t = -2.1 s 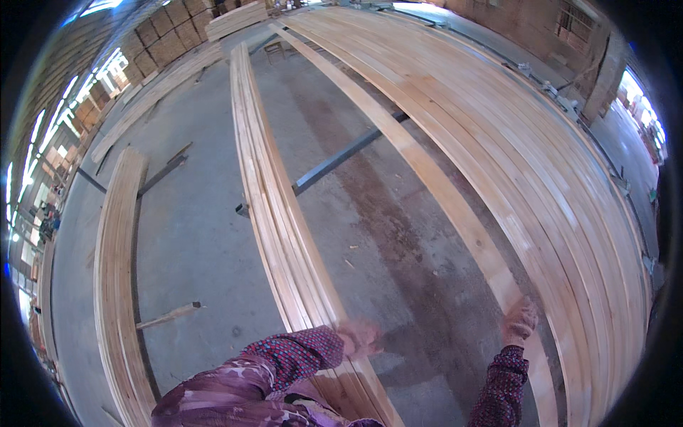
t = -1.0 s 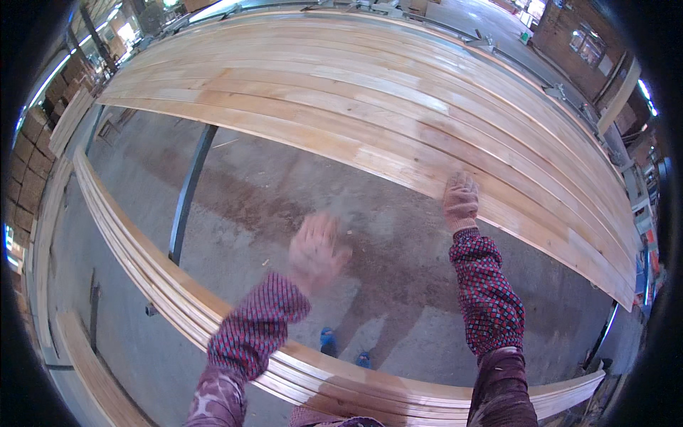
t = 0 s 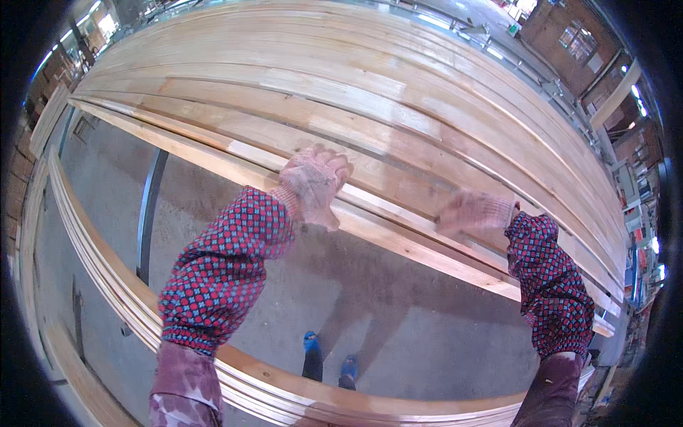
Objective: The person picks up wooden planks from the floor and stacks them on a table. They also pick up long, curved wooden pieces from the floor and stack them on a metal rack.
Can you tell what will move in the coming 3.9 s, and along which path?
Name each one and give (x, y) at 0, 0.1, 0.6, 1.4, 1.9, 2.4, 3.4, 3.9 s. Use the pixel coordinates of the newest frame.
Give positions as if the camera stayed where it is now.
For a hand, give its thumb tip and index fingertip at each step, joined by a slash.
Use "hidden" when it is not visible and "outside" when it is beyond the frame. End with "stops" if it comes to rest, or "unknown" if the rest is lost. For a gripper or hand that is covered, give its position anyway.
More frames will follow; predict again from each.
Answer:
bundle of long pale wooden planks: (363, 219) (364, 225) (361, 230) (395, 241) (244, 188) (239, 201) (211, 187) (210, 205)
left hand: (334, 220)/(345, 170) (335, 227)/(343, 184) (332, 240)/(333, 178) (316, 240)/(334, 180) (331, 255)/(353, 208) (365, 315)/(404, 233) (347, 332)/(338, 211) (348, 320)/(281, 286)
right hand: (440, 225)/(442, 219) (431, 199)/(433, 180) (414, 257)/(419, 246) (400, 230)/(399, 221) (459, 125)/(468, 106) (474, 303)/(461, 284) (458, 274)/(443, 245) (440, 311)/(434, 265)

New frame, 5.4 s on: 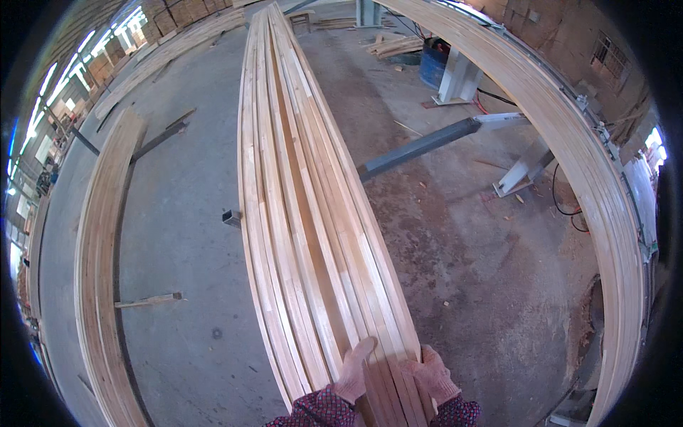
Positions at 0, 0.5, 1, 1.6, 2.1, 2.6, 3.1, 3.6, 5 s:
bundle of long pale wooden planks: (344, 226) (335, 218) (350, 264) (350, 291) (346, 287) (382, 306) stops
smaller bundle of long pale wooden planks: hidden hidden hidden (601, 234) (601, 234) (581, 214) (578, 239) (583, 239) (536, 147)
left hand: (370, 341)/(380, 341) (364, 323)/(361, 329) (434, 401)/(440, 372) (420, 370)/(402, 361) (402, 391)/(390, 377) (517, 259)/(531, 227) (555, 213)/(561, 199) (556, 213)/(565, 198) (540, 243)/(552, 228)
right hand: (401, 363)/(413, 355) (389, 338)/(399, 337) (405, 381)/(421, 367) (399, 416)/(411, 409) (541, 322)/(562, 314) (589, 273)/(591, 272) (598, 265)/(603, 264) (603, 275)/(600, 272) (559, 332)/(574, 326)

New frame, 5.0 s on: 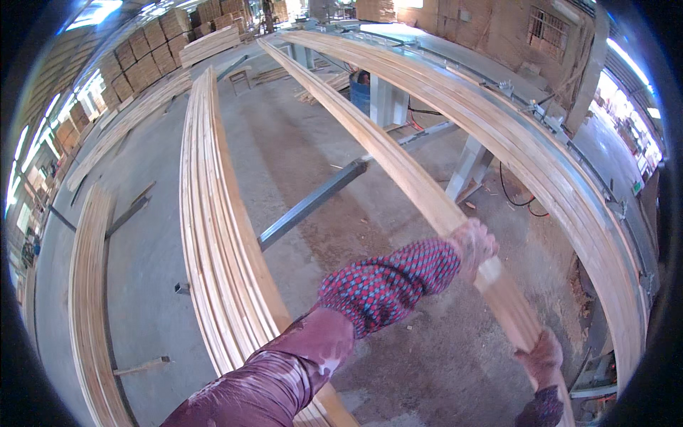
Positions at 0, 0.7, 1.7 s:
smaller bundle of long pale wooden planks: (418, 187) (274, 264) (263, 253)
left hand: (469, 272)/(481, 252) (363, 372)/(369, 367) (311, 322)/(326, 310)
right hand: (518, 352)/(538, 339) outside (368, 405)/(389, 393)

